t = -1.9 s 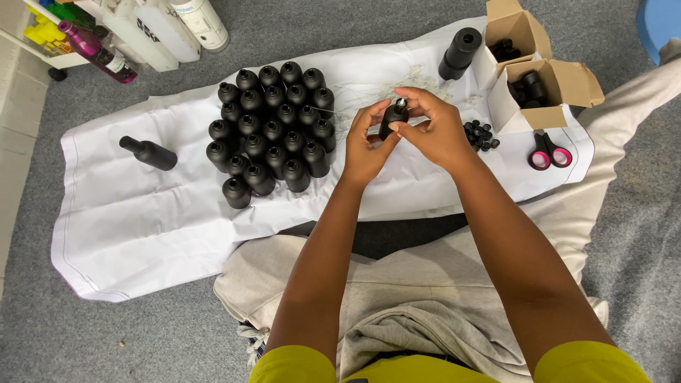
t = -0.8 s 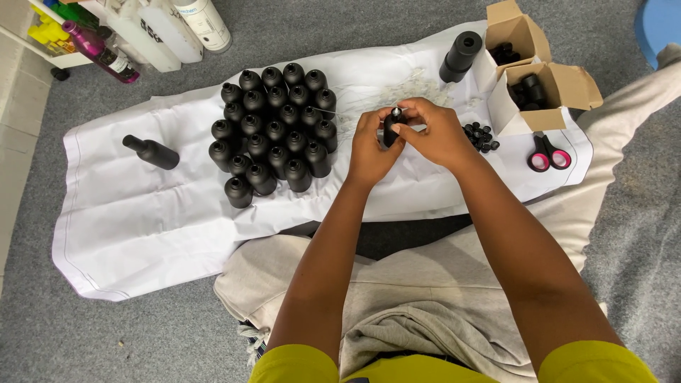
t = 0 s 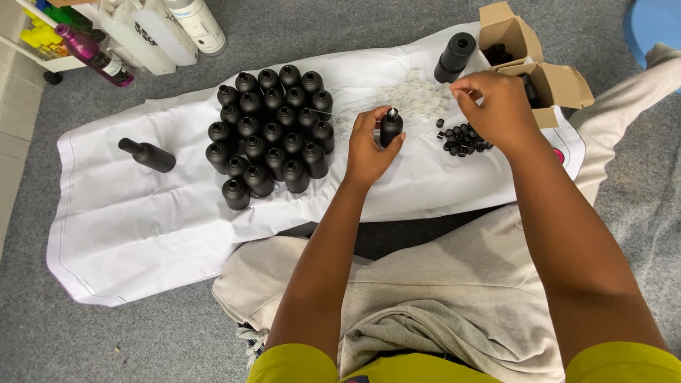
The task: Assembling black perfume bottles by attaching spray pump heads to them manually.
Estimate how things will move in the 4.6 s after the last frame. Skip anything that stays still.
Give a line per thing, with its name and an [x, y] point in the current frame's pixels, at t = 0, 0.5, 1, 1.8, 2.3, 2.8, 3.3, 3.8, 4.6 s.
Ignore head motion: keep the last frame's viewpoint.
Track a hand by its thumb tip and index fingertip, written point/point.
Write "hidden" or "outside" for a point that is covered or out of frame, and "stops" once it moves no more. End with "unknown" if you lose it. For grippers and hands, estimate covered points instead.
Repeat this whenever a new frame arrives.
small black pump collar: hidden hidden hidden [405, 106] [388, 88] [394, 90] [400, 87] [407, 84] [414, 96]
left hand: [402, 137]/[388, 108] [401, 135]/[389, 110] [405, 134]/[381, 103] [411, 110]/[411, 92] [378, 85]/[381, 85] [386, 87]/[388, 90] [401, 91]/[397, 92] [384, 90]/[388, 88] [402, 121]/[395, 101]
right hand: [460, 95]/[456, 89] [447, 120]/[446, 126] [447, 120]/[452, 120] [416, 102]/[408, 114] [399, 85]/[393, 76] [395, 92]/[394, 84] [411, 89]/[402, 95] [412, 82]/[408, 83] [419, 90]/[418, 99]

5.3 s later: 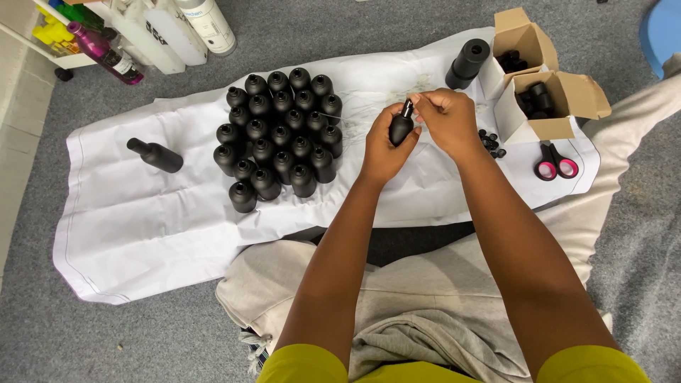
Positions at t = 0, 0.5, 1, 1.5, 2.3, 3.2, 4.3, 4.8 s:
matte black perfume bottle: [401, 127] [401, 126] [401, 127] [399, 127] [391, 127] [385, 127] [387, 127] [392, 128]
small black pump collar: [409, 105] [411, 102] [409, 103] [408, 104] [398, 104] [390, 110] [393, 106] [401, 109]
left hand: [419, 129]/[408, 105] [417, 127]/[407, 106] [418, 128]/[408, 107] [418, 126]/[407, 106] [409, 128]/[398, 115] [400, 131]/[396, 117] [402, 131]/[398, 117] [412, 129]/[405, 116]
right hand: [418, 98]/[413, 99] [421, 97]/[413, 100] [423, 98]/[413, 103] [418, 99]/[413, 100] [419, 109]/[401, 100] [405, 101]/[393, 105] [416, 111]/[395, 104] [403, 99]/[398, 102]

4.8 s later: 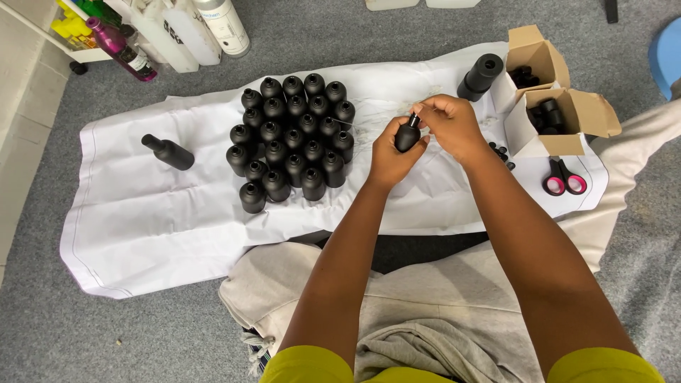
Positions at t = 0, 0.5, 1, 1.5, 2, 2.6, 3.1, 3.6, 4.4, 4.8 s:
small black pump collar: [415, 117] [416, 114] [417, 111] [418, 108] [421, 102] [421, 104] [418, 104] [419, 107] [410, 106] [421, 106]
left hand: [425, 138]/[418, 124] [426, 144]/[420, 131] [423, 139]/[399, 122] [424, 131]/[414, 122] [416, 125]/[404, 109] [398, 117]/[412, 117] [390, 114]/[409, 122] [394, 115]/[408, 122] [374, 114]/[397, 134] [410, 123]/[407, 123]
right hand: [417, 107]/[412, 110] [412, 111]/[428, 125] [409, 114]/[414, 119] [424, 102]/[425, 128] [427, 102]/[425, 129] [420, 103]/[418, 121] [428, 103]/[421, 128] [420, 117]/[417, 112] [427, 110]/[419, 116] [471, 104]/[462, 103]

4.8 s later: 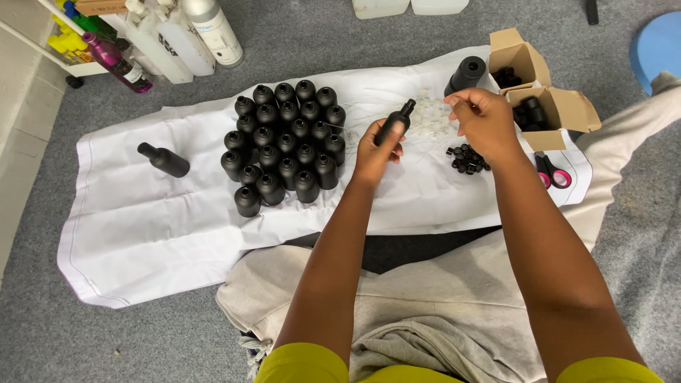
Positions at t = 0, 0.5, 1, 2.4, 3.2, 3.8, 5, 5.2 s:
matte black perfume bottle: [394, 126] [409, 141] [408, 143] [407, 136] [408, 140] [409, 141] [407, 140] [404, 139]
small black pump collar: [409, 107] [418, 128] [411, 130] [412, 122] [414, 128] [417, 128] hidden hidden
black cylindrical bottle cap: hidden hidden hidden [548, 67] [484, 90] [435, 114] [413, 120] [409, 124]
left hand: [399, 124]/[397, 124] [424, 149]/[418, 133] [426, 154]/[414, 126] [419, 141]/[416, 117] [426, 149]/[415, 125] [422, 144]/[419, 124] [426, 148]/[413, 124] [423, 144]/[407, 122]
right hand: [456, 104]/[448, 103] [493, 95]/[485, 91] [521, 104]/[521, 98] [567, 51]/[561, 46] [499, 74]/[496, 81] [440, 102]/[438, 102] [416, 121]/[415, 117] [413, 113]/[415, 118]

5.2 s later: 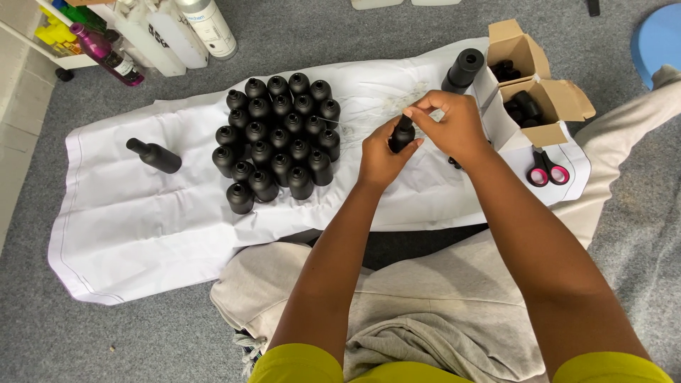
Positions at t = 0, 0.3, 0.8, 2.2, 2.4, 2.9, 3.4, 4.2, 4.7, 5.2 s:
right hand: [410, 109]/[412, 115] [407, 111]/[405, 110] [403, 101]/[403, 106] [399, 106]/[391, 121] [399, 106]/[392, 121] [394, 109]/[390, 119] [393, 104]/[390, 115] [412, 117]/[407, 109] [409, 122]/[410, 118] [407, 112]/[409, 117]

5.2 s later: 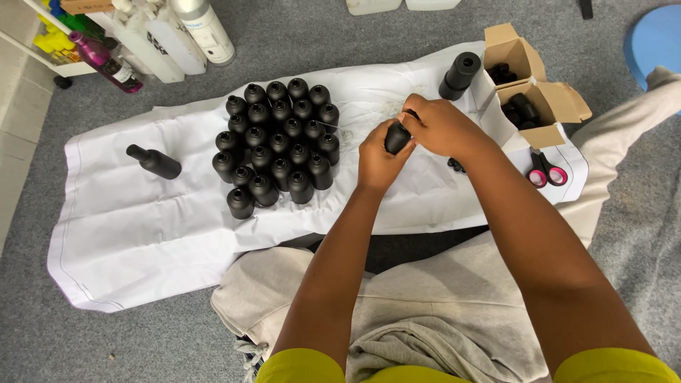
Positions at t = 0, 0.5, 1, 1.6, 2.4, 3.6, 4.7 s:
matte black perfume bottle: [397, 137] [398, 137] [398, 131] [395, 146] [401, 133] [405, 116] [409, 122]
black cylindrical bottle cap: [411, 115] [412, 114] [418, 106] [417, 108] [413, 106] [414, 88] [430, 101]
left hand: [416, 139]/[399, 121] [415, 138]/[405, 117] [413, 142]/[415, 123] [407, 147]/[404, 141] [423, 129]/[417, 128] [425, 131]/[416, 122] [416, 132]/[412, 119]
right hand: [405, 114]/[407, 119] [402, 104]/[428, 128] [404, 99]/[435, 120] [404, 120]/[409, 123] [408, 91]/[404, 90] [426, 76]/[406, 74] [434, 107]/[426, 100]

